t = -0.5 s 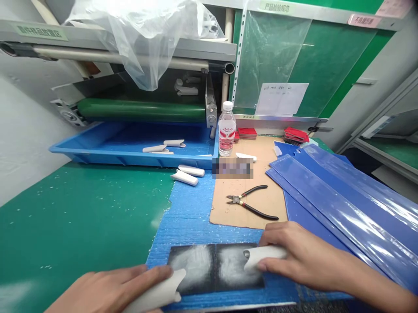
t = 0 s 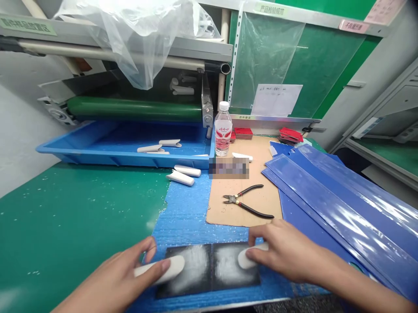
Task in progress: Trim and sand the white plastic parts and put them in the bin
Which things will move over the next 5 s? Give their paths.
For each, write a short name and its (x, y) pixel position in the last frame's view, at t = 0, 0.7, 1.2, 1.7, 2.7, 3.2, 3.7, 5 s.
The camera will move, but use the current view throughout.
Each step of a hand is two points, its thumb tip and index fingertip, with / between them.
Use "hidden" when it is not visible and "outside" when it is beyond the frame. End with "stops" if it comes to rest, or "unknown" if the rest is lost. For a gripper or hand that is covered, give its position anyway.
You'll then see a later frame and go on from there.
white plastic part: hidden (209, 188) (214, 192) (215, 192) (216, 190) (216, 189) (217, 195) (224, 201)
white plastic part: (252, 256) (240, 190) (252, 187) (250, 188) (249, 189) (252, 188) (251, 191) (231, 189)
right hand: (244, 251)/(244, 249) (241, 185)/(241, 190) (247, 187)/(247, 185) (245, 193)/(245, 186) (245, 194)/(245, 187) (246, 191)/(246, 187) (249, 186)/(246, 193) (234, 203)/(240, 205)

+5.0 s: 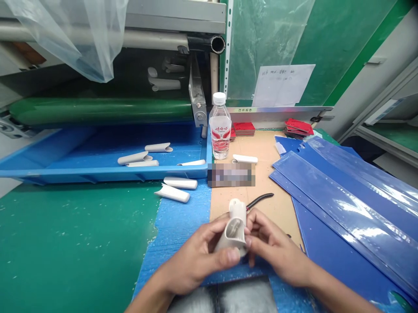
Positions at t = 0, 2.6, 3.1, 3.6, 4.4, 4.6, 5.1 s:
white plastic part: (180, 183) (180, 183) (180, 183) (180, 183) (219, 210) (219, 220) (231, 231)
white plastic part: (173, 194) (173, 194) (173, 194) (173, 194) (208, 226) (207, 234) (214, 238)

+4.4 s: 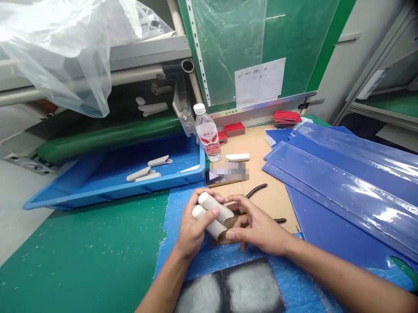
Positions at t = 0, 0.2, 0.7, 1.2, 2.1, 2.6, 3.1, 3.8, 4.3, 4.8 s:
white plastic part: (216, 208) (216, 216) (227, 224) (233, 224) (220, 218) (204, 204) (206, 205) (203, 206) (206, 213) (203, 208)
white plastic part: (209, 223) (208, 230) (214, 233) (225, 237) (235, 229) (272, 194) (278, 203) (274, 208) (270, 210) (267, 211)
left hand: (217, 207)/(212, 197) (219, 213)/(213, 203) (231, 229)/(228, 212) (226, 222)/(223, 212) (229, 225)/(230, 208) (201, 199)/(203, 188) (204, 199)/(208, 191) (202, 199)/(206, 193) (208, 203)/(205, 206) (203, 199)/(207, 191)
right hand: (227, 240)/(224, 206) (220, 252)/(218, 212) (221, 265)/(216, 238) (233, 256)/(231, 235) (238, 226)/(236, 214) (266, 185)/(260, 174) (264, 199)/(269, 200) (258, 208)/(263, 207) (254, 212)/(261, 211) (249, 212)/(256, 211)

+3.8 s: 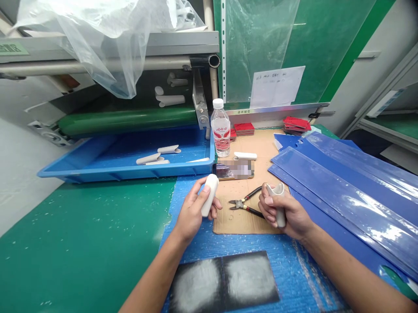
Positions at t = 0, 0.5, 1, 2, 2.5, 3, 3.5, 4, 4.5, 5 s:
white plastic part: (209, 195) (211, 202) (208, 197) (214, 202) (216, 204) (217, 206) (211, 210) (196, 277) (204, 278) (207, 278)
white plastic part: (278, 204) (274, 206) (271, 207) (269, 209) (269, 209) (269, 210) (255, 208) (260, 267) (245, 287) (241, 285)
left hand: (212, 186)/(215, 182) (217, 191)/(213, 194) (213, 186)/(216, 181) (219, 189)/(223, 184) (222, 192)/(226, 188) (222, 192)/(227, 191) (216, 199)/(207, 208) (211, 266)/(190, 271) (207, 276)/(189, 275) (205, 279)/(187, 277)
right hand: (264, 201)/(269, 201) (260, 205)/(266, 205) (256, 204)/(261, 204) (254, 209)/(258, 207) (253, 208)/(258, 206) (254, 206)/(257, 202) (252, 216)/(250, 206) (261, 284)/(259, 273) (262, 293)/(261, 287) (261, 291)/(259, 283)

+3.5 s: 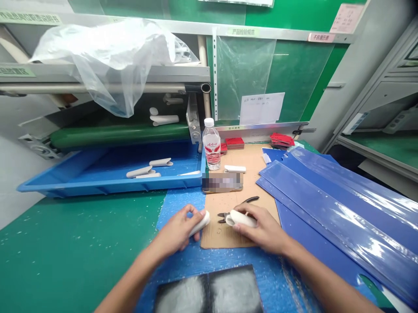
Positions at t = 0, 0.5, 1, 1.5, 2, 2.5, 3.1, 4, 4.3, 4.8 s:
white plastic part: (199, 223) (180, 296) (189, 298) (192, 298) (197, 294) outside outside outside (195, 293) outside
white plastic part: (242, 220) (246, 282) (230, 304) (227, 303) (224, 305) (246, 298) (253, 301) outside (223, 306) (263, 295)
left hand: (205, 211)/(196, 221) (196, 283)/(175, 290) (192, 294)/(173, 295) (190, 298)/(171, 298) (193, 292)/(175, 294) outside/(190, 308) outside outside outside/(194, 311) outside/(170, 305)
right hand: (239, 229)/(237, 219) (246, 300)/(245, 289) (247, 310)/(246, 304) (246, 307)/(245, 299) (242, 309)/(240, 301) outside/(235, 303) outside/(242, 296) outside outside (265, 308)/(253, 302)

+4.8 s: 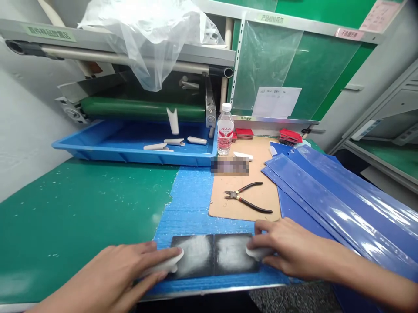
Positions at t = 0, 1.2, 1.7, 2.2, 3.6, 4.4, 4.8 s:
white plastic part: (163, 263) (190, 242) (195, 245) (192, 245) hidden (185, 247) (173, 264)
white plastic part: (259, 250) (241, 239) (232, 245) (241, 239) (257, 235) (241, 244) (255, 252)
left hand: (164, 271)/(182, 248) (198, 243)/(183, 243) (190, 247)/(173, 251) (188, 246)/(181, 246) unknown
right hand: (260, 259)/(250, 255) (242, 247)/(251, 241) (240, 246)/(251, 242) (237, 246)/(247, 238) (250, 241)/(255, 234) (250, 258)/(238, 255) (245, 257)/(235, 254)

